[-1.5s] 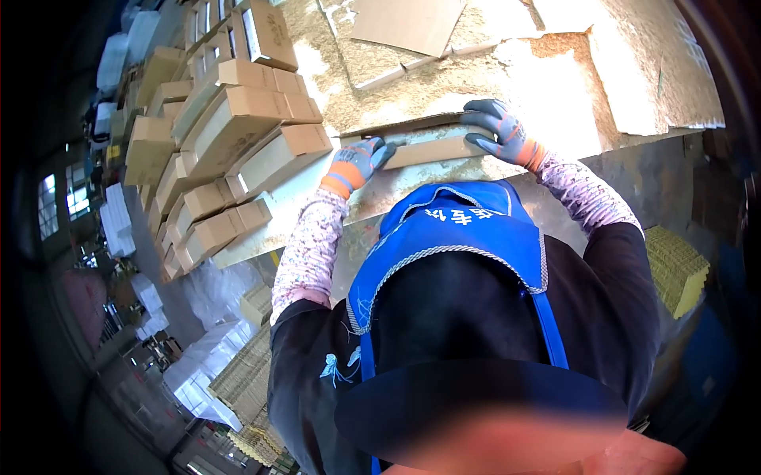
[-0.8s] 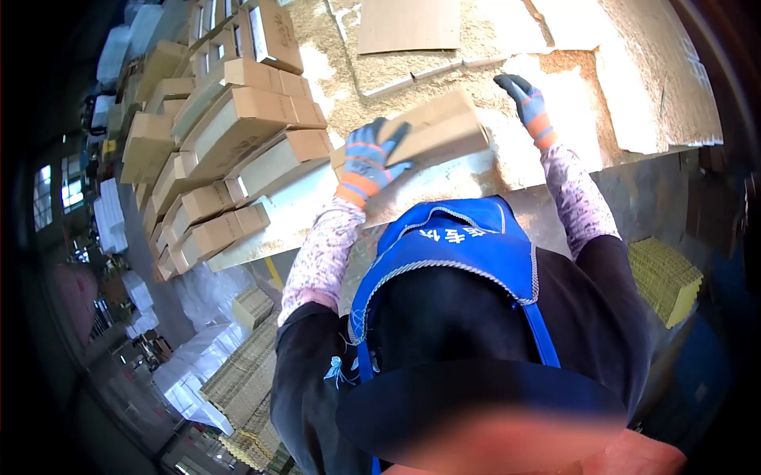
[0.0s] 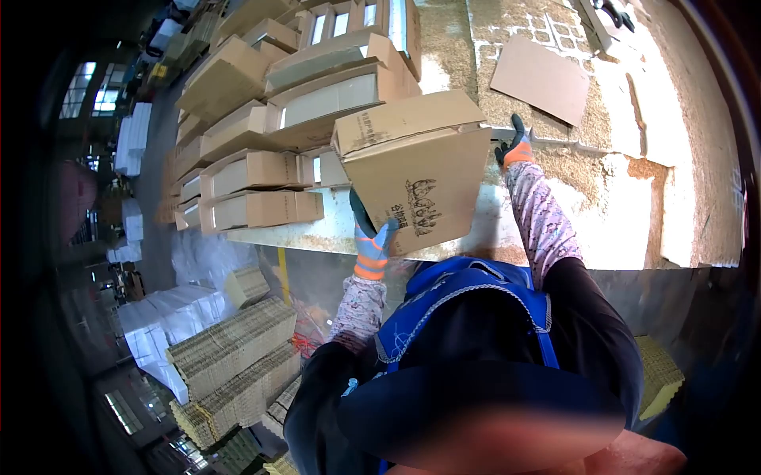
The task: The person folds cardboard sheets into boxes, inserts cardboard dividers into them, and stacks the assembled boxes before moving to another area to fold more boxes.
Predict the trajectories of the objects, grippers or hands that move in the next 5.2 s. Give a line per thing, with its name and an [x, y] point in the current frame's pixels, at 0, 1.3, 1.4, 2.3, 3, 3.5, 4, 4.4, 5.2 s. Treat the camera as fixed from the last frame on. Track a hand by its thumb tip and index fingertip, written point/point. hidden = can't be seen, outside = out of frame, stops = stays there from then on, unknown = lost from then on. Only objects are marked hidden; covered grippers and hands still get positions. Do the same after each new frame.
printed cardboard box: [416, 172] [509, 183] [497, 186] [480, 204] [478, 204] [489, 198] [521, 205] [536, 209] [528, 215]
sawdust-filled foam tray: [541, 119] [584, 195] [565, 189] [511, 169] hidden hidden [501, 192] [521, 190] hidden
cardboard divider sheet: [540, 80] [540, 80] [540, 80] [576, 107] [541, 191] [531, 200] [508, 213] [525, 207] [526, 212]
left hand: [396, 221]/[359, 190] [479, 187]/[488, 179] [469, 191]/[480, 185] [459, 210]/[453, 202] [459, 212]/[453, 206] [468, 209]/[471, 204] [533, 251]/[531, 247] [527, 217]/[523, 200] [537, 231]/[526, 208]
right hand: [508, 121]/[507, 126] [587, 238]/[600, 212] [566, 231]/[581, 208] [621, 110]/[618, 99] [568, 190]/[567, 178] [533, 198]/[526, 178] [533, 226]/[527, 213] [546, 222]/[544, 208] [546, 243]/[546, 231]

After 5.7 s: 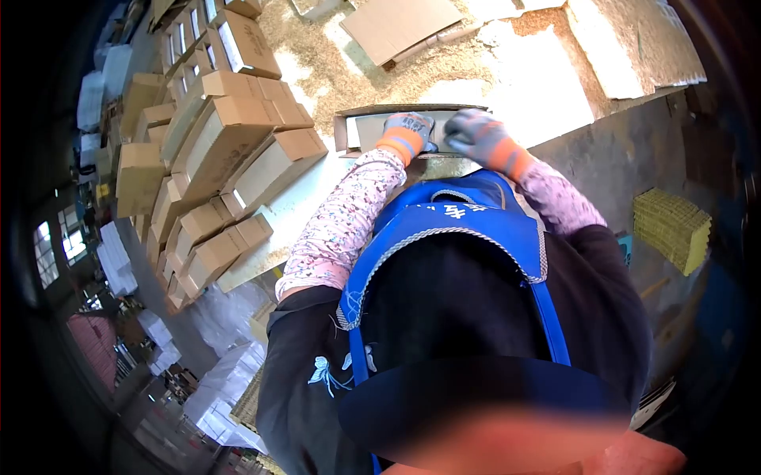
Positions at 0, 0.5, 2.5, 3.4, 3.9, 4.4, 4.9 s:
printed cardboard box: [411, 131] [413, 129] [377, 97] [236, 181] [240, 178] stops
cardboard divider sheet: [416, 131] [416, 129] [388, 86] [243, 165] [244, 165] [230, 167] hidden
left hand: [436, 149]/[423, 132] [446, 149]/[429, 129] [255, 215]/[229, 217] [259, 202]/[233, 205] [257, 202]/[241, 201] [355, 199]/[329, 210] [437, 122]/[403, 109]
right hand: [457, 137]/[454, 130] [465, 125]/[473, 111] [479, 102]/[433, 94] [261, 137]/[261, 145] [276, 136]/[279, 132] [468, 153]/[468, 143] [471, 203]/[454, 184]

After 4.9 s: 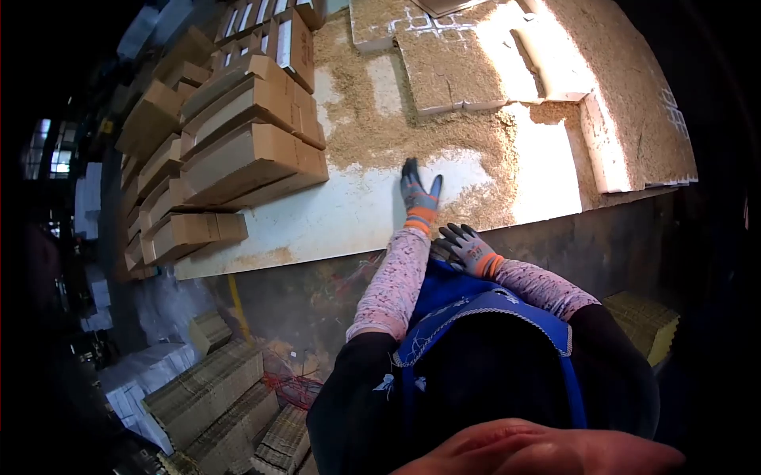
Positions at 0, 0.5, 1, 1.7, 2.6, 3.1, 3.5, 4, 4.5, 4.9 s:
left hand: [441, 177]/[414, 157] [416, 112]/[397, 110] [358, 67]/[340, 58] [363, 101]/[357, 93] [388, 159]/[363, 160] [426, 191]/[398, 175] [495, 188]/[484, 173] [481, 222]/[464, 190] [344, 52]/[346, 54] [348, 17]/[356, 29]
right hand: [451, 262]/[440, 240] [521, 155]/[522, 135] [472, 167]/[480, 145] [472, 167]/[480, 145] [434, 193]/[433, 171] [524, 148]/[529, 131] [530, 176]/[531, 156] [532, 200]/[535, 180] [542, 43]/[536, 43] [510, 11]/[512, 22]

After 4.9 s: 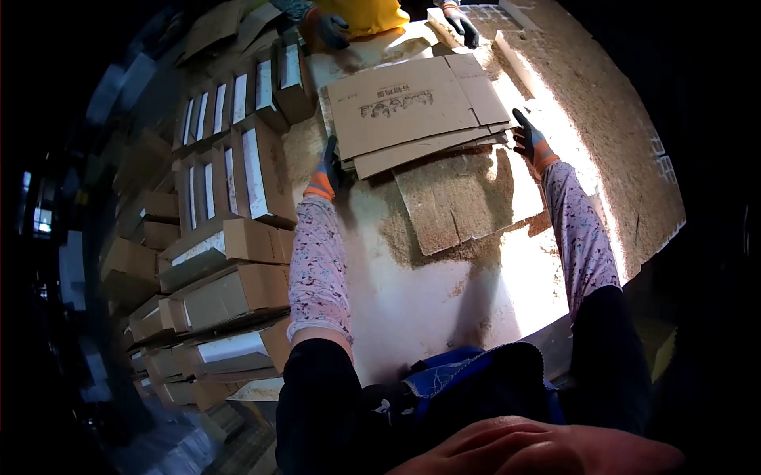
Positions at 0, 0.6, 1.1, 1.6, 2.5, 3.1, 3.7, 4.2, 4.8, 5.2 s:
stack of flattened boxes: [414, 113] [412, 117] [451, 259] [491, 345] [476, 365] [564, 348] stops
printed cardboard box: hidden hidden hidden [478, 308] [464, 334] [477, 363] [484, 381] [506, 362] [476, 342] [443, 330]
sawdust-filled foam tray: [558, 167] [558, 167] [558, 167] [558, 167] [558, 167] [558, 167] [558, 167] [558, 167] [558, 167] [564, 212]
left hand: [326, 137]/[335, 144] [342, 114]/[354, 115] [376, 288]/[379, 275] [387, 370]/[381, 351] [421, 386]/[379, 375] [395, 397]/[385, 378] [459, 409]/[438, 382] [474, 401]/[485, 366] [462, 388]/[430, 354] [421, 360]/[423, 345]
right hand: [517, 112]/[514, 118] [497, 103]/[486, 108] [551, 235]/[538, 229] [567, 283]/[564, 261] [534, 340]/[540, 302] [566, 326]/[569, 314] [533, 355]/[552, 326] [551, 351]/[545, 341] [561, 214]/[569, 200] [571, 229]/[568, 214]

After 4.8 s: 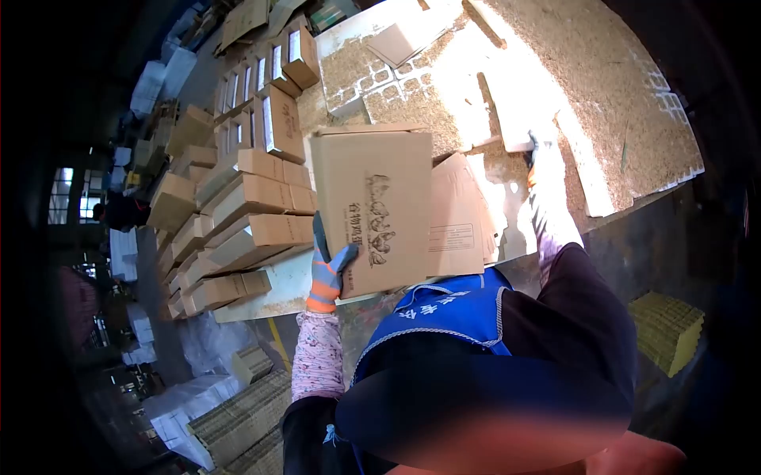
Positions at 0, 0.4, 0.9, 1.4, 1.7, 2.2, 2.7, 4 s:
printed cardboard box: [373, 211] [389, 229] stops
sawdust-filled foam tray: [520, 109] [516, 127] [437, 208] [420, 199] [411, 192] [427, 201] [421, 197] hidden
cardboard divider sheet: [407, 38] [407, 38] [407, 38] [407, 38] [407, 38] [407, 38] [400, 42] [441, 187]
left hand: [356, 249]/[334, 215] [365, 251]/[374, 244] [362, 253]/[372, 245] [366, 252]/[375, 244] [369, 251]/[372, 242] [373, 259]/[365, 250] [370, 251]/[359, 241] [368, 252]/[367, 241]
right hand: [529, 138]/[541, 126] [527, 145]/[529, 134] [462, 245]/[468, 209] [439, 242]/[442, 211] [429, 213]/[420, 185] [403, 72]/[401, 52] [402, 69]/[402, 63] [471, 188]/[473, 158]

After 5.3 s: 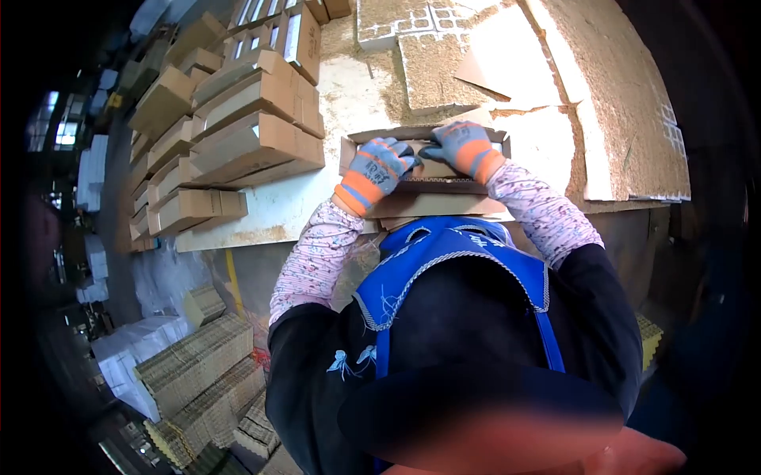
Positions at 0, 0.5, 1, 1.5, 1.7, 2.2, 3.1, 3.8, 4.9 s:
printed cardboard box: [426, 164] [432, 164] [426, 167] [401, 169] [326, 193] [274, 191] stops
cardboard divider sheet: [430, 169] [454, 166] [424, 167] [392, 171] [311, 196] [263, 193] hidden hidden hidden
printed cardboard box: hidden hidden hidden hidden hidden [384, 167] [438, 159] [445, 169] [409, 144]
left hand: [412, 180]/[408, 161] [425, 182]/[415, 163] [366, 140]/[358, 118] [352, 173]/[345, 160] [281, 203]/[289, 190] [244, 212]/[248, 206] [347, 185]/[339, 187] [411, 194]/[407, 153] [375, 171]/[380, 167]
right hand: [428, 157]/[440, 148] [499, 145]/[493, 136] [493, 168]/[483, 154] [484, 176]/[479, 160] [379, 176]/[372, 170] [315, 195]/[296, 174] [526, 152]/[523, 141] [502, 184]/[490, 172] [523, 82]/[521, 82]

